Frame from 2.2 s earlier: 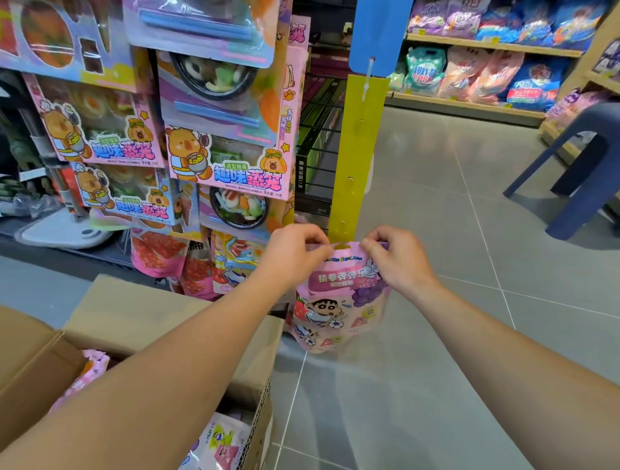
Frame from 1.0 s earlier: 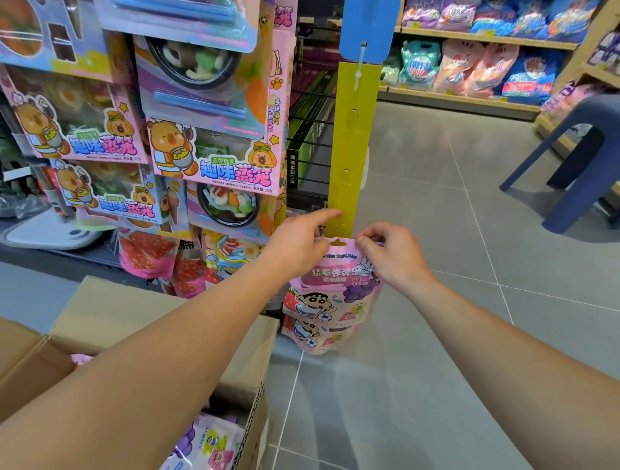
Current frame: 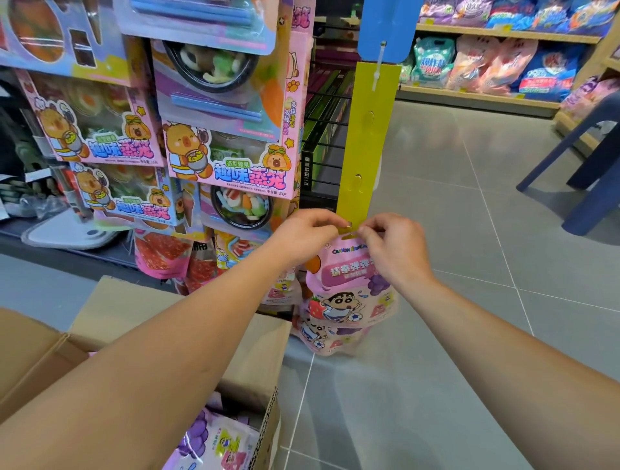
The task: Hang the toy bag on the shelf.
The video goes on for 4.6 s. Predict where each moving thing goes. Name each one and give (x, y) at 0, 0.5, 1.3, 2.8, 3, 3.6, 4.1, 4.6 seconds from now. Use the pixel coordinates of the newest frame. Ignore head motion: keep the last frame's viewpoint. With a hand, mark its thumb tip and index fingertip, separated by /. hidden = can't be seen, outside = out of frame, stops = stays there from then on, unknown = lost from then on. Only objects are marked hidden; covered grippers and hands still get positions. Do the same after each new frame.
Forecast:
pink cartoon snack bag: (349, 281) (336, 276) (338, 294) (325, 278) stops
pink cartoon snack bag: (91, 378) (91, 378) (91, 378) (91, 378) (91, 378) (94, 406) (103, 414) (146, 345)
left hand: (333, 230)/(348, 222) (337, 225)/(338, 227) (334, 239)/(319, 247) (166, 396)/(179, 373) (126, 433)/(142, 405) (82, 445)/(79, 411) (47, 437)/(64, 390) (47, 285)/(58, 282)
right hand: (360, 227)/(356, 234) (349, 216)/(365, 201) (347, 232)/(354, 238) (199, 416)/(199, 398) (165, 456)/(174, 435) (102, 433)/(131, 410) (99, 384)/(96, 395) (151, 313)/(126, 310)

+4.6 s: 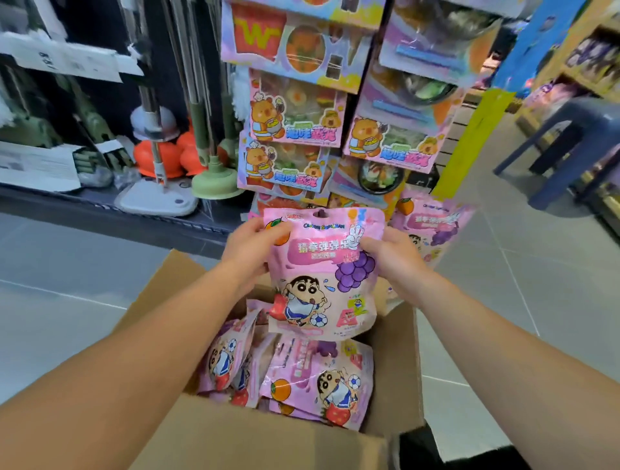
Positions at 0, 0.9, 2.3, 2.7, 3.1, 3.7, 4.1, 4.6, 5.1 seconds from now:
pink cartoon snack bag: (323, 273) (438, 247) (449, 230) (474, 229) (465, 234) (460, 234) (463, 237) (457, 225) (457, 222)
left hand: (292, 226)/(288, 226) (437, 222)/(436, 218) (448, 188)/(434, 193) (462, 193)/(462, 168) (459, 194)/(464, 151) (459, 175)/(468, 167) (463, 159)/(455, 163) (467, 171)/(446, 171) (456, 175)/(447, 177)
right hand: (359, 244)/(350, 241) (488, 226)/(495, 228) (484, 180)/(485, 183) (488, 194)/(490, 198) (491, 197)/(490, 200) (490, 197)/(489, 200) (490, 198)/(492, 201) (486, 181)/(486, 183) (477, 168)/(472, 167)

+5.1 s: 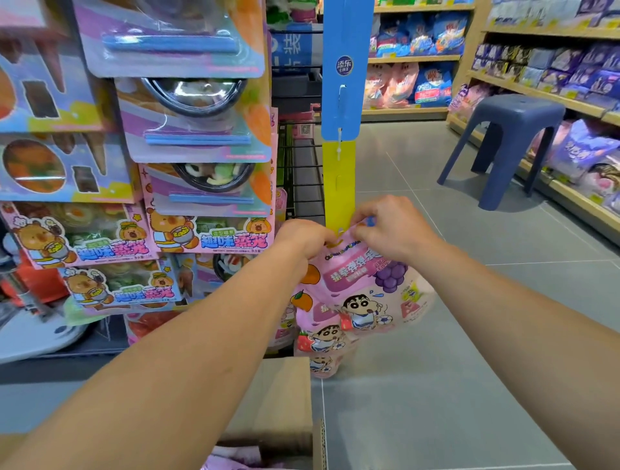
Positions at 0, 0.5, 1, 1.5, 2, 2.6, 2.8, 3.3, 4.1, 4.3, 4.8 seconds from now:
pink cartoon snack bag: (368, 283) (367, 278) (357, 299) (348, 281) (352, 258) stops
pink cartoon snack bag: outside outside outside outside outside outside outside outside outside outside (304, 322)
left hand: (335, 239)/(328, 243) (331, 234)/(331, 243) (324, 236)/(328, 240) (323, 253)/(322, 230) (306, 280)/(306, 267) outside outside outside (123, 430)/(110, 445) (134, 364)/(121, 373) (267, 256)/(251, 246)
right hand: (352, 228)/(349, 227) (362, 218)/(358, 221) (368, 241)/(364, 243) (367, 245)/(364, 235) (339, 313)/(335, 286) outside outside outside/(246, 464) (187, 422)/(191, 410) (193, 359)/(206, 360) (354, 261)/(349, 248)

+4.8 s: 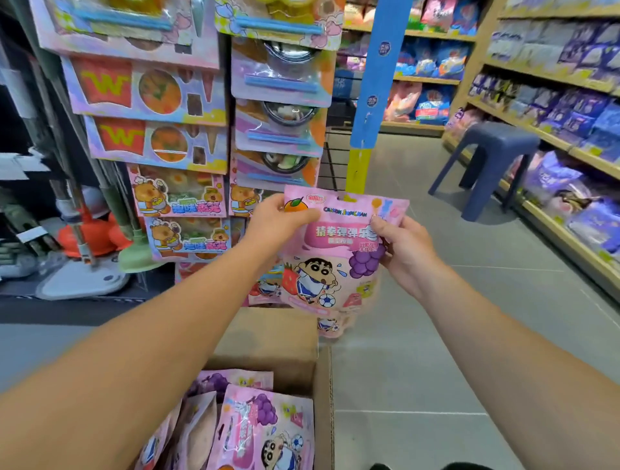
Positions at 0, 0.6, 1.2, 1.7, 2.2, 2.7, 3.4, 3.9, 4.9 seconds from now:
pink cartoon snack bag: (338, 254) (319, 288) (328, 273) (336, 258) (339, 249) (338, 244) (347, 238) (340, 248) (345, 235)
left hand: (318, 215)/(308, 209) (330, 249)/(323, 252) (336, 225)/(332, 234) (341, 212)/(336, 217) (346, 204)/(341, 208) (345, 196)/(342, 202) (340, 182)/(339, 195) (339, 200)/(335, 214) (337, 182)/(335, 196)
right hand: (369, 223)/(367, 215) (374, 216)/(376, 207) (368, 189)/(367, 177) (357, 165)/(361, 177) (354, 181)/(353, 176) (361, 176)/(362, 181) (366, 172)/(376, 177) (366, 194)/(371, 202) (368, 173)/(371, 181)

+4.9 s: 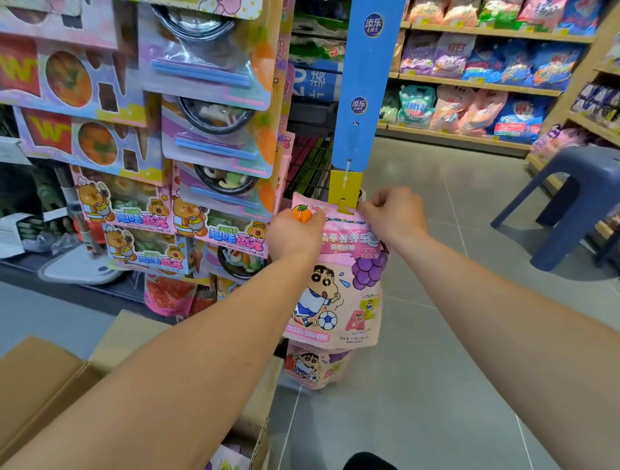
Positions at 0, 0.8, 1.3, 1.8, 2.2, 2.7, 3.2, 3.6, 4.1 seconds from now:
pink cartoon snack bag: (334, 274) (334, 272) (342, 261) stops
pink cartoon snack bag: (226, 459) (226, 459) (226, 459) (226, 459) (226, 459) outside outside (124, 468) (88, 389)
left hand: (318, 210)/(307, 228) (326, 239)/(297, 236) (310, 274)/(294, 246) (180, 379)/(184, 368) (130, 440)/(127, 428) (114, 465)/(120, 448) (121, 463)/outside (128, 444)/(104, 456) (109, 314)/(113, 317)
right hand: (364, 203)/(368, 213) (371, 223)/(368, 216) (339, 277)/(339, 254) (214, 395)/(219, 376) (160, 450)/(167, 434) (174, 453)/(150, 440) (164, 426)/(161, 427) (180, 399)/(185, 406) (177, 301)/(177, 310)

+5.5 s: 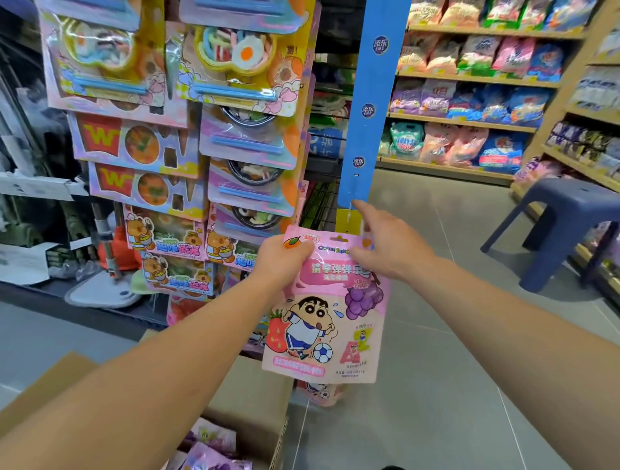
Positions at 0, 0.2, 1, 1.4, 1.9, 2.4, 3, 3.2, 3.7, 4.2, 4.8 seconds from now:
pink cartoon snack bag: (327, 305) (327, 302) (318, 315) (319, 311) (334, 268) (329, 258) (339, 241) (350, 237) (349, 237) (344, 249) (346, 245)
left hand: (308, 247)/(308, 254) (309, 247)/(308, 255) (307, 262)/(309, 269) (307, 256)/(309, 264) (324, 207)/(321, 223) (322, 196)/(314, 210) (328, 177)/(317, 184) (331, 196)/(306, 174) (335, 198)/(320, 165) (325, 235)/(321, 192) (320, 266)/(316, 230)
right hand: (352, 247)/(353, 197) (351, 244)/(350, 193) (356, 262)/(346, 224) (357, 259)/(346, 229) (366, 209)/(362, 162) (364, 208)/(355, 164) (368, 184)/(376, 184) (374, 173)/(377, 179) (367, 171)/(385, 165) (367, 195)/(379, 200) (353, 248)/(354, 231)

